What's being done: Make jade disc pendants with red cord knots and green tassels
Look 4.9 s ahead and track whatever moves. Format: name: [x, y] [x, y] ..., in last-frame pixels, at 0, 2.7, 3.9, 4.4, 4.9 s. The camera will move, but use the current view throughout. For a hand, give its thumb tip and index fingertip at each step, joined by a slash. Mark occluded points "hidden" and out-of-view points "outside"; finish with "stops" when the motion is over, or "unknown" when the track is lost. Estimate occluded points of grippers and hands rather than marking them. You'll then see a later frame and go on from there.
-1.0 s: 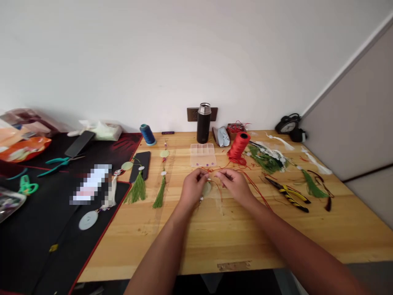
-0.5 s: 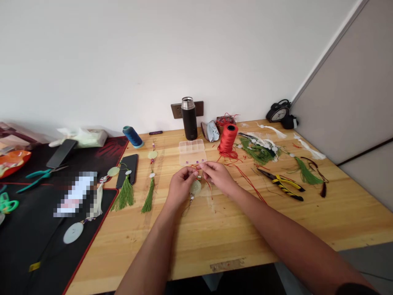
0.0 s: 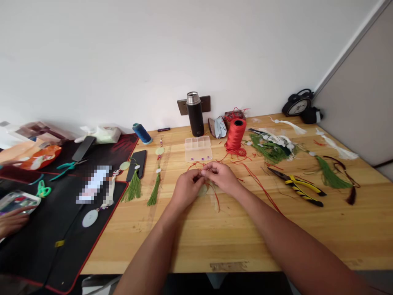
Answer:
green tassel with white bead: [133, 186] [155, 144] [274, 149] stops
left hand: [205, 177]/[205, 180] [161, 145]/[158, 144] [224, 154]/[223, 151] [124, 171]/[121, 172] [114, 158]/[116, 167]
right hand: [201, 171]/[203, 171] [202, 174]/[203, 175] [198, 170]/[198, 168] [201, 176]/[203, 177] [201, 178]/[202, 179]

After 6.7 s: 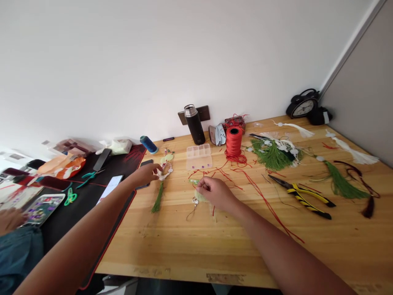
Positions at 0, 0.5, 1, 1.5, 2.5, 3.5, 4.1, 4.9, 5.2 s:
jade disc pendant with red cord and green bead: [200, 194] [201, 193] [200, 194] [199, 194] [196, 196] [195, 192] [195, 191] [193, 192] [192, 193]
jade disc pendant with white tassel: [165, 172] [156, 179] [158, 186] stops
left hand: [159, 178]/[161, 173] [157, 178]/[152, 180] [181, 185]/[183, 177] [194, 177]/[193, 180] [199, 184]/[203, 184] [197, 180]/[197, 180] [196, 181]/[197, 182] [196, 181]/[193, 185] [196, 181]/[192, 187]
right hand: [198, 189]/[199, 191] [198, 188]/[199, 189] [198, 182]/[201, 184] [197, 182]/[201, 183] [194, 184]/[200, 185] [195, 185]/[198, 186] [196, 185]/[201, 185] [196, 186]/[201, 190] [196, 187]/[201, 190]

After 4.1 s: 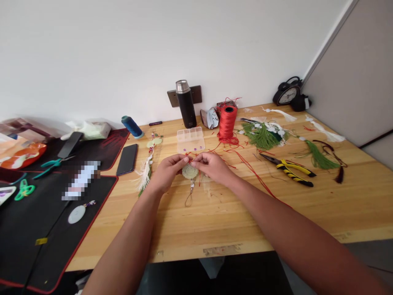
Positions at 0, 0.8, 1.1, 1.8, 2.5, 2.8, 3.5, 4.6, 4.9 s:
jade disc pendant with red cord and green bead: [190, 170] [186, 172] [186, 173] [184, 171] [183, 170] [183, 170] [178, 169] [184, 179] [182, 179]
left hand: [191, 158]/[191, 162] [190, 160]/[186, 166] [190, 161]/[185, 167] [188, 160]/[183, 165] [186, 158]/[183, 163] [187, 158]/[184, 163] [184, 155]/[182, 161] [195, 171]/[190, 176] [194, 171]/[191, 171]
right hand: [191, 163]/[195, 165] [190, 165]/[195, 169] [191, 166]/[195, 170] [189, 168]/[194, 171] [189, 170]/[193, 172] [189, 171]/[193, 174] [188, 172]/[192, 175] [188, 169]/[187, 166] [192, 164]/[191, 165]

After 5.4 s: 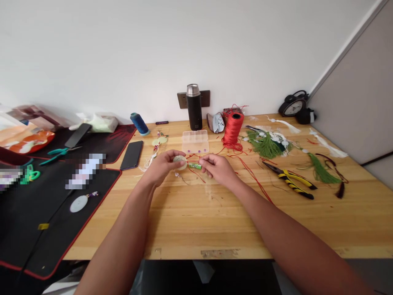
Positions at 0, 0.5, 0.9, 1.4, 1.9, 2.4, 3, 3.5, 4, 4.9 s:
jade disc pendant with red cord and green bead: [182, 163] [181, 161] [184, 163] [185, 165] [185, 170] [184, 174] [182, 176] stops
left hand: [187, 163]/[186, 156] [187, 159]/[189, 154] [193, 164]/[194, 154] [194, 165]/[194, 156] [195, 174]/[192, 170] [195, 176]/[192, 174] [194, 176]/[190, 176] [194, 177]/[191, 178] [193, 177]/[190, 176] [192, 173]/[188, 176]
right hand: [199, 161]/[200, 165] [201, 159]/[199, 159] [192, 164]/[191, 164] [190, 173]/[193, 176] [189, 175]/[194, 180] [189, 176]/[193, 180] [195, 168]/[197, 174] [195, 169]/[196, 174] [196, 168]/[198, 174] [196, 166]/[197, 171]

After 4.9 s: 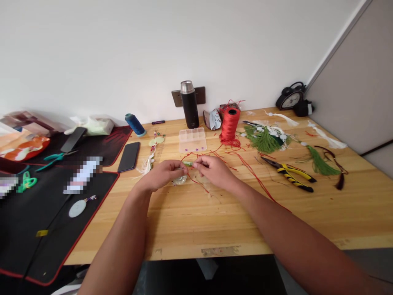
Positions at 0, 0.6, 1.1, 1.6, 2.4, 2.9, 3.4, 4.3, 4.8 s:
jade disc pendant with red cord and green bead: [180, 179] [178, 174] [176, 172] [173, 169] [176, 170] [168, 163] [175, 175] [180, 173] [180, 174]
left hand: [189, 171]/[186, 175] [188, 164]/[184, 169] [186, 163]/[182, 168] [180, 157]/[179, 164] [183, 158]/[182, 164] [174, 152]/[172, 159] [185, 166]/[183, 170] [189, 166]/[187, 169] [190, 167]/[188, 171]
right hand: [194, 164]/[194, 169] [202, 151]/[203, 154] [199, 153]/[199, 158] [201, 152]/[201, 158] [189, 174]/[190, 176] [190, 171]/[190, 174] [191, 163]/[189, 167] [188, 167]/[188, 174] [187, 168]/[189, 179]

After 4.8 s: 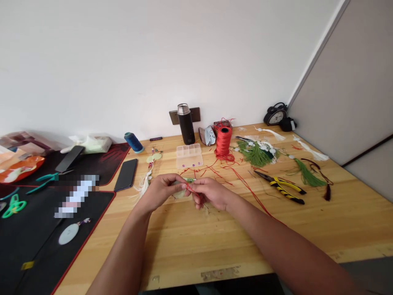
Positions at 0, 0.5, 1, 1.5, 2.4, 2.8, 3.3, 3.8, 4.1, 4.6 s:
right hand: [185, 185]/[187, 196] [186, 184]/[186, 194] [188, 185]/[185, 194] [191, 175]/[192, 179] [190, 181]/[190, 185] [189, 183]/[191, 189] [189, 184]/[191, 189] [191, 180]/[191, 183] [193, 176]/[193, 179] [193, 177]/[193, 180]

